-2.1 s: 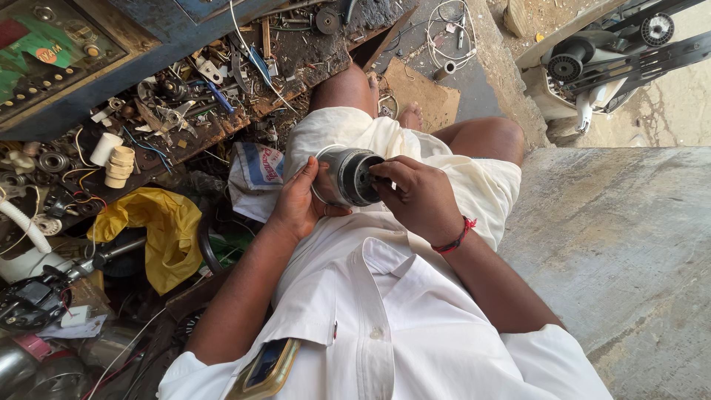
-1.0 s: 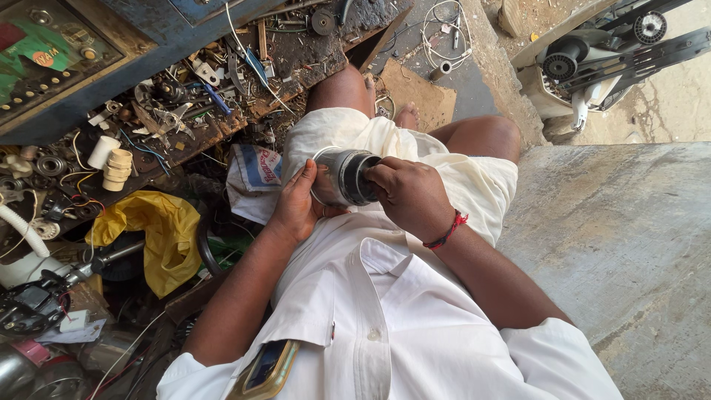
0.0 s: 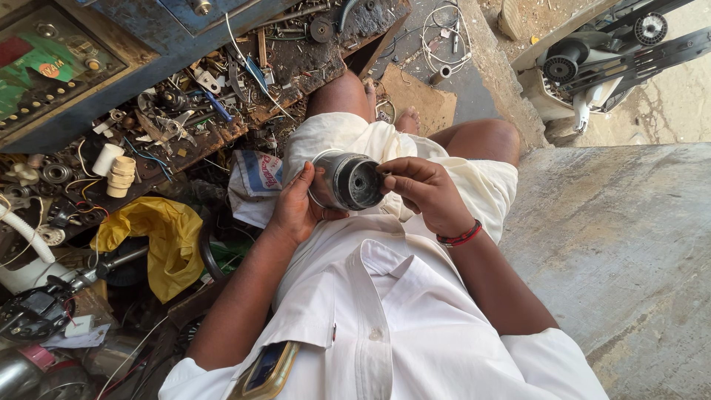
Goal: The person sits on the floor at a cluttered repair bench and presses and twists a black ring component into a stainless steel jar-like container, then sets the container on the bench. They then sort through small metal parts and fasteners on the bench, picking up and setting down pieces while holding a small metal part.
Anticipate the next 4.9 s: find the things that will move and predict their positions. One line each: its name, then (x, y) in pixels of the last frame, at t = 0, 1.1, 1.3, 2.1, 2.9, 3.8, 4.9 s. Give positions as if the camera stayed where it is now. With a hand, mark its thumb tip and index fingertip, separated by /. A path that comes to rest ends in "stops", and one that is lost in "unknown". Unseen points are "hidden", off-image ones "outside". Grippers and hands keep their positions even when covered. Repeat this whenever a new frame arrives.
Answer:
left hand: (305, 165)/(325, 167) (308, 167)/(331, 169) (307, 168)/(330, 170) (308, 169)/(333, 171) (320, 170)/(331, 173) (319, 172)/(337, 177) (311, 167)/(334, 170)
right hand: (390, 181)/(380, 170) (370, 201)/(365, 186) (372, 199)/(368, 179) (371, 197)/(374, 189) (377, 198)/(372, 177) (389, 197)/(386, 186) (374, 195)/(372, 180)

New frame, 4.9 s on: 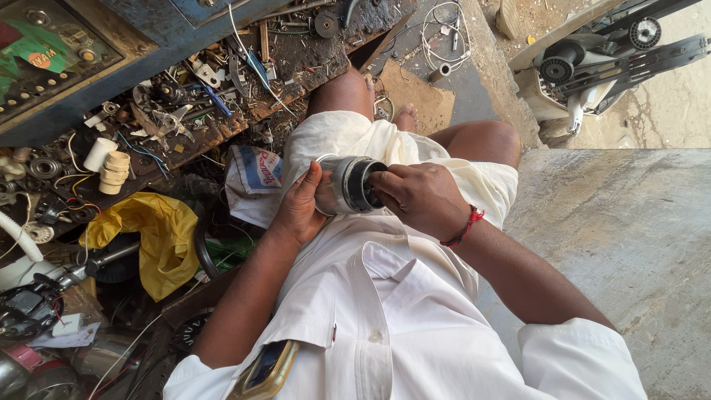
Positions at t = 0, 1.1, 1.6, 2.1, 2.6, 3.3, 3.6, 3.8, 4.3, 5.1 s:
right hand: (376, 195)/(374, 180) (373, 201)/(374, 188) (379, 201)/(378, 195) (375, 197)/(380, 189) (373, 193)/(377, 187) (379, 200)/(378, 187) (381, 200)/(386, 192) (379, 198)/(385, 191) stops

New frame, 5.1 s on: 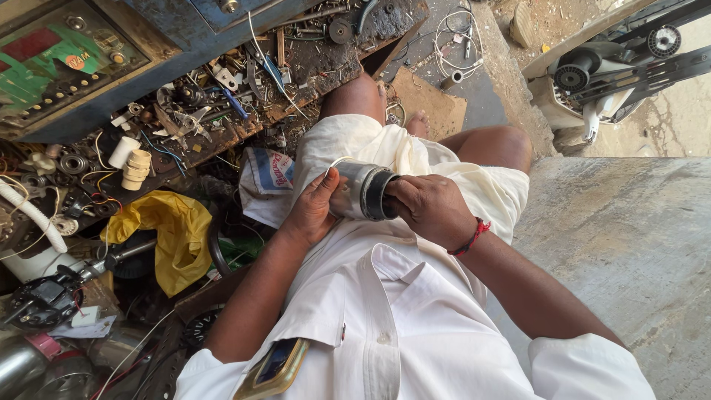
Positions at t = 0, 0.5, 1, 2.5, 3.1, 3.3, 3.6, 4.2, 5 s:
stainless steel jar with black ring base: (361, 190) (360, 192) (354, 190) (353, 189) (319, 192) (307, 195) (315, 201) (326, 192) (327, 192)
left hand: (329, 171)/(346, 177) (329, 172)/(348, 176) (322, 168)/(339, 172) (318, 170)/(336, 175) (272, 181)/(296, 175) (260, 189)/(291, 177) (269, 196)/(298, 185) (277, 188)/(305, 176) (289, 190)/(312, 179)
right hand: (388, 206)/(390, 191) (387, 204)/(394, 196) (380, 202)/(384, 191) (378, 200)/(382, 191) (401, 131)/(386, 118) (344, 75)/(331, 64) (296, 47)/(273, 33) (352, 122)/(345, 115) (356, 201)/(356, 188)

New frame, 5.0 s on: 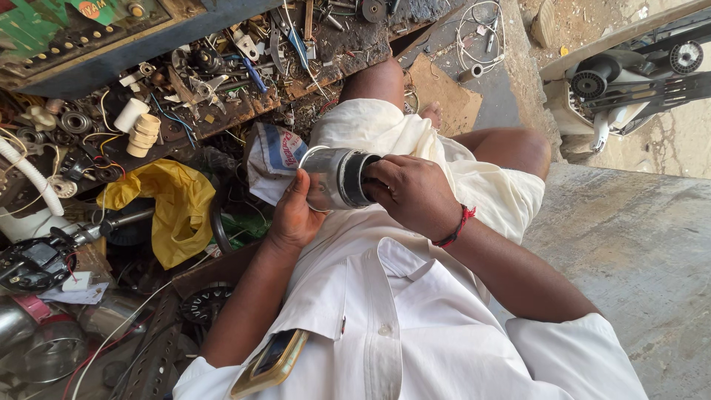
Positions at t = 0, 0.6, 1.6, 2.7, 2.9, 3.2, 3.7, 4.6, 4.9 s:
stainless steel jar with black ring base: (339, 178) (337, 180) (361, 178) (362, 181) (362, 180) (353, 178) (339, 181) (332, 180) (329, 180)
left hand: (298, 171)/(323, 162) (297, 169)/(322, 168) (327, 172)/(344, 171) (329, 177)/(346, 181) (328, 179)/(346, 179) (315, 171)/(336, 169) (297, 173)/(326, 165) (291, 171)/(315, 168) (290, 170)/(318, 169)
right hand: (370, 190)/(371, 177) (369, 190)/(372, 179) (391, 186)/(390, 177) (396, 187)/(401, 180) (396, 187)/(401, 180) (383, 189)/(389, 176) (372, 191)/(371, 177) (365, 196)/(373, 183) (365, 196)/(373, 182)

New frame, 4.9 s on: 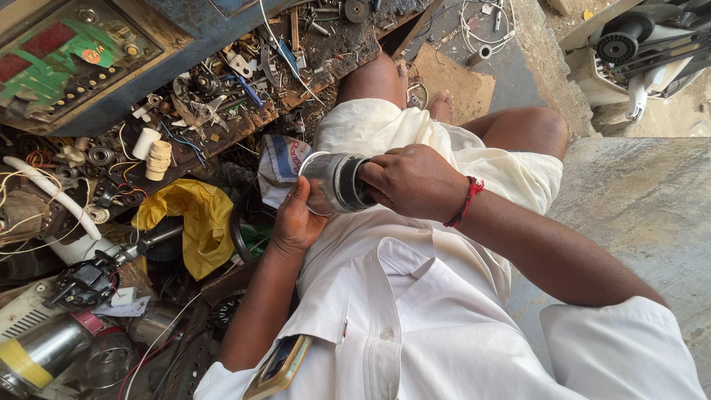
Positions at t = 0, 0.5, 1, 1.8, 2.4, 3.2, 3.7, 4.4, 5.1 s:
left hand: (299, 177)/(326, 173) (300, 175)/(327, 168) (302, 178)/(332, 173) (315, 187)/(332, 185) (295, 175)/(326, 174) stops

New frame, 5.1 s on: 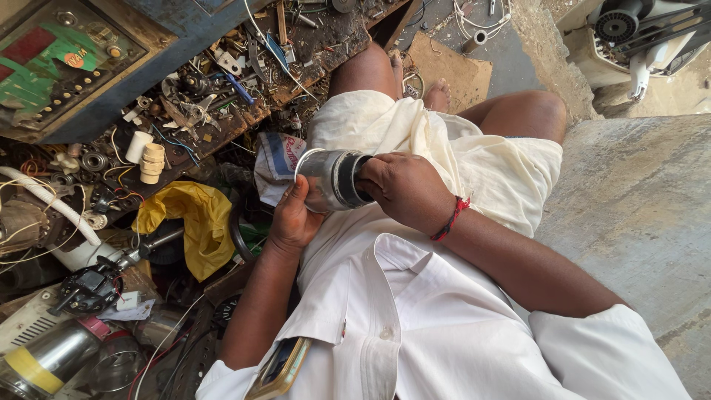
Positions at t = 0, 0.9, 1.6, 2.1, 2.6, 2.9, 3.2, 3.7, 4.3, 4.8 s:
stainless steel jar with black ring base: (332, 180) (335, 178) (333, 180) (334, 180) (321, 173) (301, 169) (289, 171) (306, 190) (309, 182) (317, 173)
left hand: (296, 176)/(326, 167) (300, 173)/(328, 168) (296, 176)/(325, 166) (297, 175)/(326, 166) (286, 170)/(313, 162) (263, 167)/(291, 148) (250, 164)/(284, 150) (273, 181)/(303, 172) (275, 176)/(301, 166) (275, 166)/(309, 163)
right hand: (363, 188)/(367, 178) (367, 182)/(369, 178) (366, 188)/(363, 176) (368, 186)/(368, 176) (357, 178)/(360, 173) (329, 178)/(334, 167) (322, 178)/(323, 169) (337, 192)/(338, 184) (342, 185)/(343, 174) (342, 185)/(326, 160)

